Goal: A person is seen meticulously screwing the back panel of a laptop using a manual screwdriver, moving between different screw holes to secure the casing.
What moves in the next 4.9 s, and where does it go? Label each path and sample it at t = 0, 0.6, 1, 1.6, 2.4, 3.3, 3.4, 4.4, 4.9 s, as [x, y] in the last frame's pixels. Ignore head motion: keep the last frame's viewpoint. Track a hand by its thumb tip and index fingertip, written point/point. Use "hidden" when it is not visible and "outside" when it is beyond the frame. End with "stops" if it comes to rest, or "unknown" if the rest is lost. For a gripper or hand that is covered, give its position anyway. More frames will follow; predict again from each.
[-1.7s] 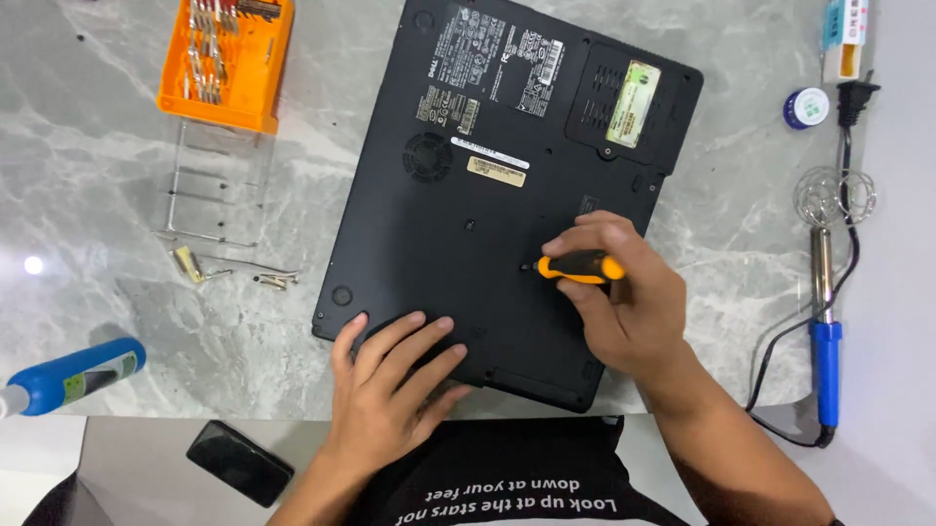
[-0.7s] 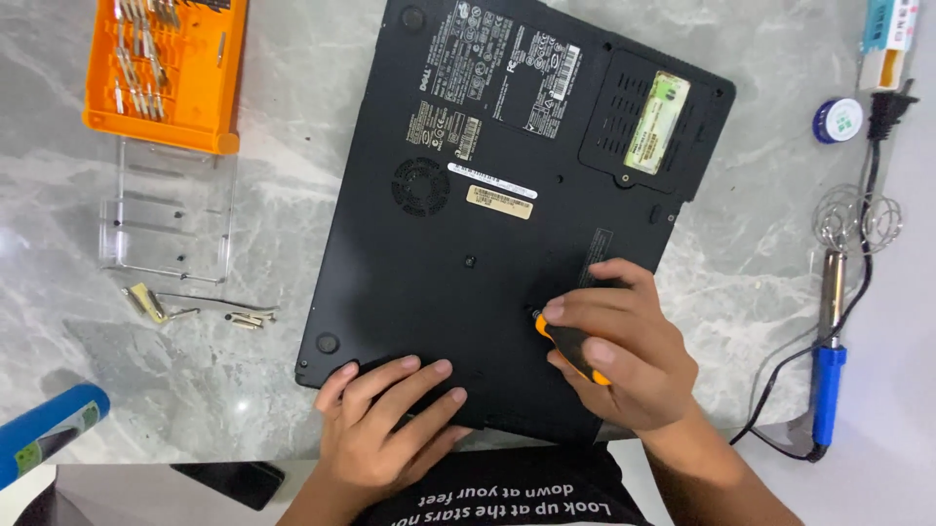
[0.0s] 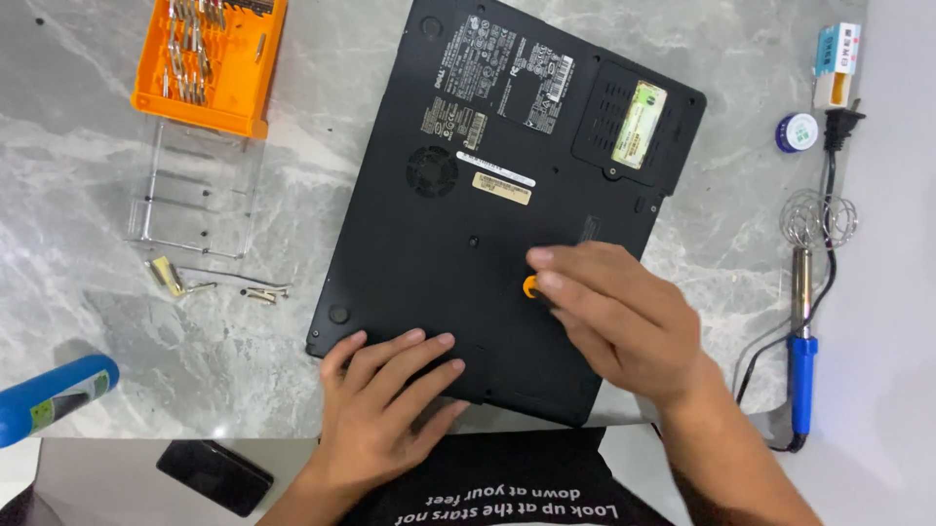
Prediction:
orange and black screwdriver: [547, 291] [546, 296] [555, 287] [551, 284] [540, 301] [553, 298] [556, 293] [554, 313] [593, 312]
left hand: [466, 394]/[463, 365] [543, 304]/[563, 285] [547, 308]/[555, 283] [566, 312]/[553, 296] [538, 308]/[555, 294] [552, 321]/[541, 285] [551, 319]/[531, 290] [513, 319]/[534, 253] [507, 324]/[512, 267]
right hand: [551, 302]/[542, 284] [568, 316]/[551, 299] [534, 315]/[574, 296] [554, 298]/[589, 294] [597, 300]/[571, 310] [507, 311]/[595, 310] [501, 318]/[604, 315] [521, 336]/[566, 301] [570, 320]/[614, 296]

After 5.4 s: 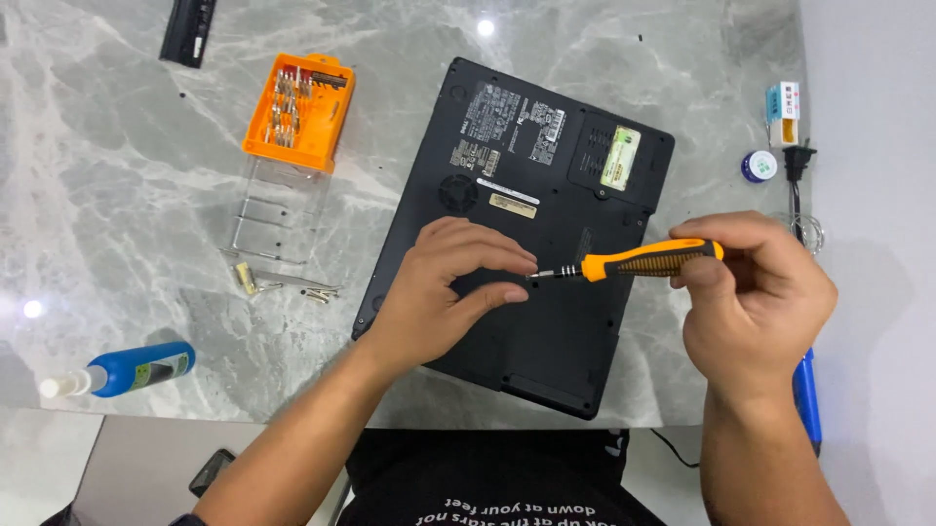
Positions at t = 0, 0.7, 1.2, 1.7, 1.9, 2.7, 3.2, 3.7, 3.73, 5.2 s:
black Dell laptop: [519, 234] [519, 234] [519, 234] [519, 234] [519, 234] [519, 234] [515, 243] [526, 187] [530, 174] [598, 197]
orange and black screwdriver: [632, 263] [641, 263] [543, 274] [550, 275] [554, 277] [638, 259] [668, 333] [658, 286] [657, 281] [779, 322]
left hand: [528, 293]/[531, 273] [477, 278]/[475, 276] [241, 244]/[245, 240] [303, 288]/[297, 262] [283, 273]/[298, 273] [340, 274]/[321, 240] [420, 221]/[401, 204] [477, 184]/[445, 130] [489, 170]/[455, 111] [587, 275]/[631, 256]
right hand: [694, 240]/[686, 234] [704, 271]/[698, 239] [588, 256]/[579, 252] [597, 259]/[585, 254] [602, 259]/[586, 256] [701, 260]/[678, 250] [711, 275]/[666, 303] [707, 223]/[658, 255] [705, 217]/[657, 251] [829, 253]/[783, 251]

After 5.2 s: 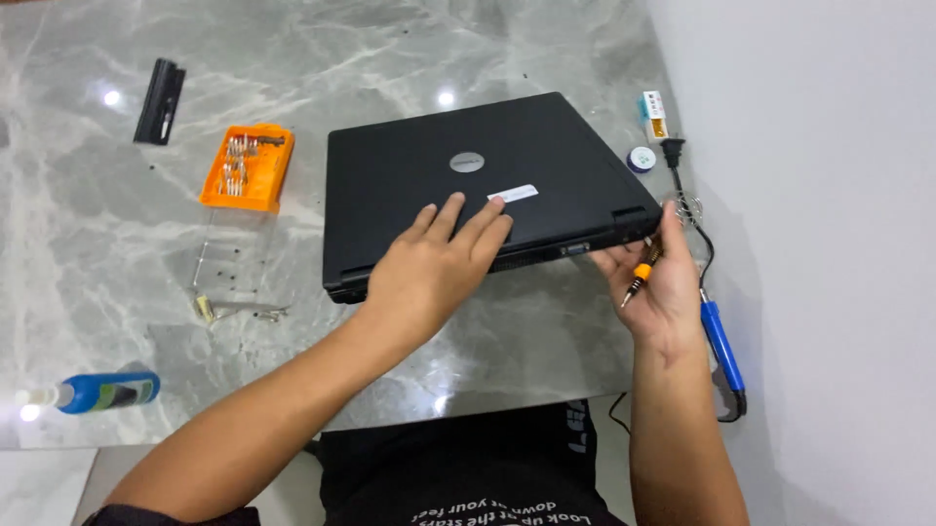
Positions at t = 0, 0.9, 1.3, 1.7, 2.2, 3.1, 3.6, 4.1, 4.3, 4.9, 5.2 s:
black Dell laptop: [475, 187] [467, 209] [461, 210] [458, 207] [457, 213] [456, 190] [461, 168] [467, 136] [470, 125] [462, 111] [468, 109]
orange and black screwdriver: [645, 267] [624, 293] [627, 289] [629, 282] [638, 291] [677, 236] [689, 194] [677, 169] [673, 163] [359, 194] [321, 230]
left hand: [467, 245]/[496, 223] [446, 313]/[430, 262] [403, 328]/[313, 251] [381, 331]/[322, 251] [353, 345]/[318, 268] [310, 276]/[283, 233] [295, 233]/[260, 193] [294, 191]/[276, 154] [302, 163]/[272, 130] [293, 145]/[262, 100] [295, 145]/[269, 99]
right hand: [665, 202]/[631, 207] [609, 258]/[621, 274] [604, 266]/[619, 283] [600, 266]/[614, 282] [592, 283]/[609, 294] [644, 200]/[664, 229] [657, 152]/[673, 190] [645, 129]/[663, 167] [658, 123]/[665, 155] [335, 209]/[336, 159] [303, 239]/[295, 191]

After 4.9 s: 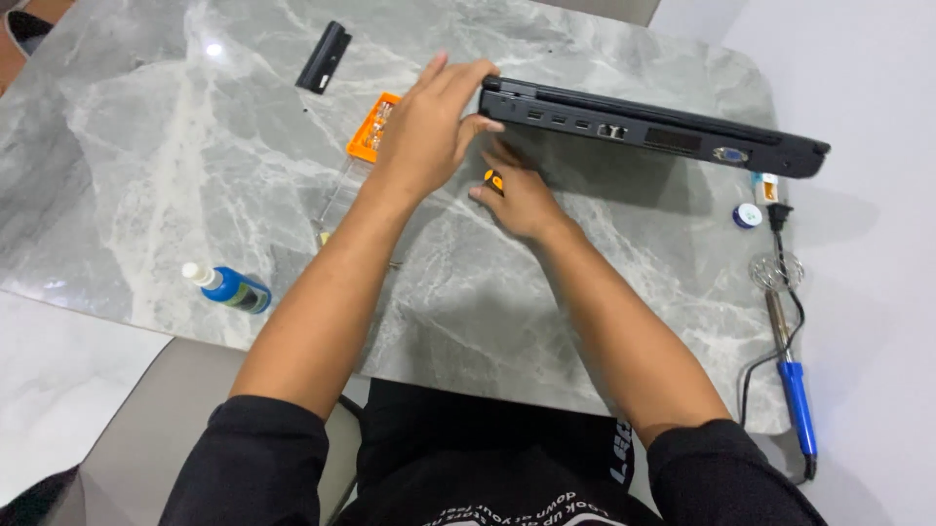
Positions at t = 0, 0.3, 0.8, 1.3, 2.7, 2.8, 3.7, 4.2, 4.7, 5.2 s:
black Dell laptop: [646, 127] [650, 127] [630, 139] [614, 170] stops
orange and black screwdriver: [494, 183] [448, 206] [499, 245] [565, 295] [724, 326] [720, 324] [636, 272] [628, 271] [616, 275] [611, 281]
left hand: [499, 119]/[493, 76] [495, 120]/[495, 76] [483, 135]/[490, 93] [483, 208]/[489, 169] [413, 155]/[412, 146] [408, 153]/[409, 135] [525, 252]/[525, 261] stops
right hand: [471, 189]/[482, 147] [430, 210]/[438, 165] [409, 207]/[416, 162] [531, 298]/[549, 263] [763, 307]/[725, 295] [765, 306]/[719, 294] [611, 274]/[625, 257] [600, 272]/[620, 254] [590, 277]/[603, 262] [584, 284]/[598, 270]

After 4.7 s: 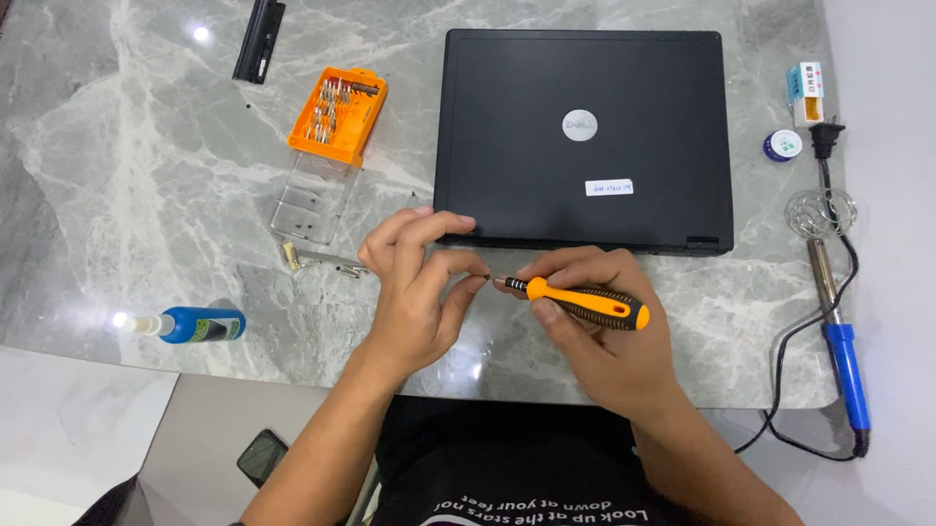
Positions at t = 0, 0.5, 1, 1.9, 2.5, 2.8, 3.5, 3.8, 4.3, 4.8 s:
black Dell laptop: [582, 136] [582, 136] [582, 136] [600, 136] [615, 130] [615, 118] [634, 118] stops
orange and black screwdriver: [570, 298] [565, 306] [604, 285] [744, 243] [838, 186] [784, 242] [555, 286] [547, 277] [543, 273] [540, 273]
tiny black screw: [488, 278] [483, 277] [521, 252] [684, 199] [761, 132] [695, 171] [502, 212] stops
left hand: [479, 264]/[480, 270] [478, 268]/[478, 271] [422, 233]/[406, 203] [441, 201]/[450, 211] [494, 194]/[514, 190] [495, 170]/[516, 184] [500, 146]/[497, 180] [502, 146]/[489, 176] stops
right hand: [540, 303]/[552, 285] [534, 311]/[545, 297] [570, 287]/[589, 273] [727, 244]/[744, 228] [819, 187]/[846, 169] [749, 236]/[780, 223] [537, 262]/[542, 273] [528, 256]/[535, 260] [526, 252]/[529, 257] [522, 248]/[526, 253]

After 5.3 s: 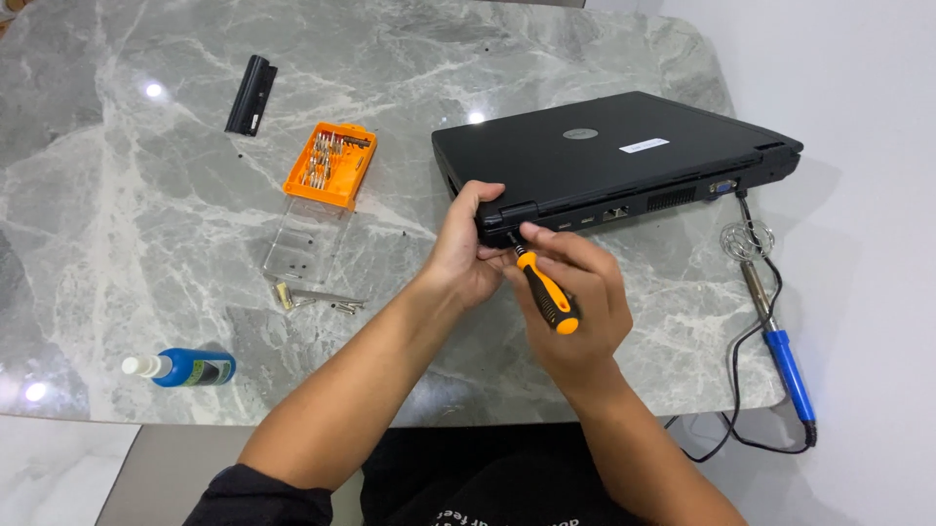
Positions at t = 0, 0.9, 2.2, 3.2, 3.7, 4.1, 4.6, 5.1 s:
orange and black screwdriver: [541, 285] [550, 278] [566, 271] [548, 282] [582, 280] [589, 270] [572, 274] [556, 290]
left hand: [502, 183]/[496, 216] [511, 181]/[518, 210] [509, 184]/[511, 212] [510, 182]/[509, 213] [514, 181]/[513, 211] [517, 180]/[514, 210] [517, 178]/[514, 207] [527, 181]/[526, 212]
right hand: [505, 261]/[535, 261] [549, 314]/[572, 311] [558, 259]/[636, 271] [546, 302]/[597, 327] [574, 293]/[641, 298] [580, 270]/[648, 273] [564, 283]/[611, 298] [536, 282]/[574, 312]

